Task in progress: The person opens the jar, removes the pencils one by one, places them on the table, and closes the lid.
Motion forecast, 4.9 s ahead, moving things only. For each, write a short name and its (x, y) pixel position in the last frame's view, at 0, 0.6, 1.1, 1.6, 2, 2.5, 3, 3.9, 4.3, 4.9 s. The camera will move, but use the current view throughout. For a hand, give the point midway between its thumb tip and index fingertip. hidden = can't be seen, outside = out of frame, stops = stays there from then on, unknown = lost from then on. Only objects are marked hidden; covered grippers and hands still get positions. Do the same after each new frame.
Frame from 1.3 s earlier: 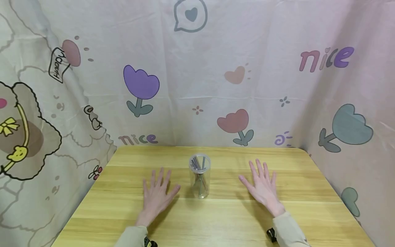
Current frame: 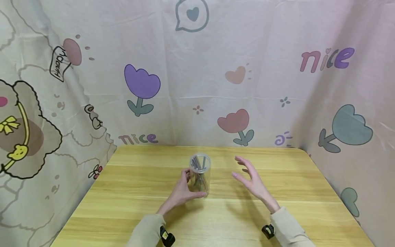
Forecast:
clear plastic jar: (200, 179) (206, 187) (208, 189) stops
clear round jar lid: (200, 162) (205, 171) (208, 172) stops
teal pencil: (204, 163) (211, 173) (214, 176) hidden hidden hidden hidden hidden hidden hidden
left hand: (195, 183) (202, 187) (206, 190) (205, 188) (205, 188) (206, 188) (207, 187) (209, 187) (212, 190) (211, 192)
right hand: (232, 166) (229, 170) (224, 171) (215, 173) (208, 174) stops

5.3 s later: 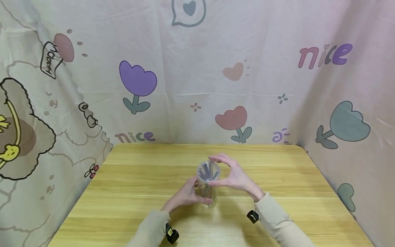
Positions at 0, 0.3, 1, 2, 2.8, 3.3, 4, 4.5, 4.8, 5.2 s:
clear round jar lid: (209, 171) (207, 171) (205, 170) (204, 169) (204, 169) (204, 169) (205, 170) (207, 167) (216, 166) (228, 170)
right hand: (204, 173) (205, 172) (200, 173) (198, 173) (197, 171) (199, 171) (198, 171) (204, 166) (212, 165) (225, 169)

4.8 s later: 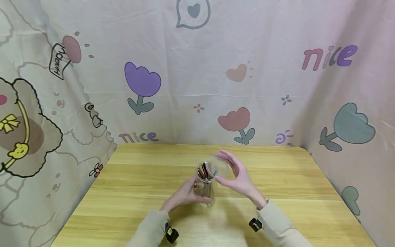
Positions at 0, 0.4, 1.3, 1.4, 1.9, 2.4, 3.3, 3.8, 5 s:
clear round jar lid: (218, 167) (231, 171) (232, 197) (232, 199) stops
right hand: (215, 165) (228, 170) (228, 194) (228, 195) (228, 199) (228, 201) (226, 188) (216, 165) (208, 168)

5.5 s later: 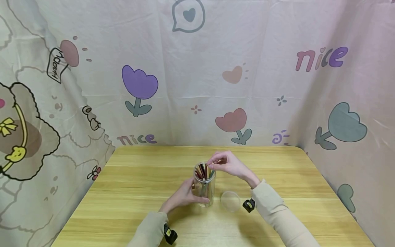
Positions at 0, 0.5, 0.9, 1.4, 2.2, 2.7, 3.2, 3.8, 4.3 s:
yellow pencil: (208, 172) (209, 173) (212, 172) (214, 168) (221, 153) (231, 144) (241, 157) (246, 173) (251, 181)
right hand: (204, 167) (207, 167) (210, 162) (213, 152) (226, 127) (239, 116) (238, 131) (241, 147) (244, 153)

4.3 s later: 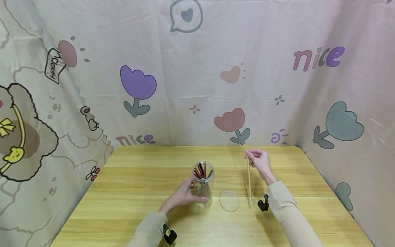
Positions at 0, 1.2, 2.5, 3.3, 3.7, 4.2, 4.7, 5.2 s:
yellow pencil: (249, 180) (248, 187) (246, 191) (243, 190) stops
right hand: (243, 153) (243, 164) (239, 171) (239, 174) (239, 173) (238, 172) (235, 167) (222, 164)

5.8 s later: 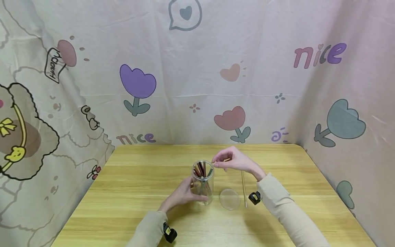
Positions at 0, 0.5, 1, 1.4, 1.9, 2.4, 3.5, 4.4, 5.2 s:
teal pencil: (209, 174) (209, 174) (207, 174) (205, 174) (205, 174) (205, 173) (212, 168) (214, 164) (225, 155)
right hand: (210, 167) (207, 169) (205, 169) (202, 170) (201, 169) (201, 165) (213, 150) (220, 146) (230, 141)

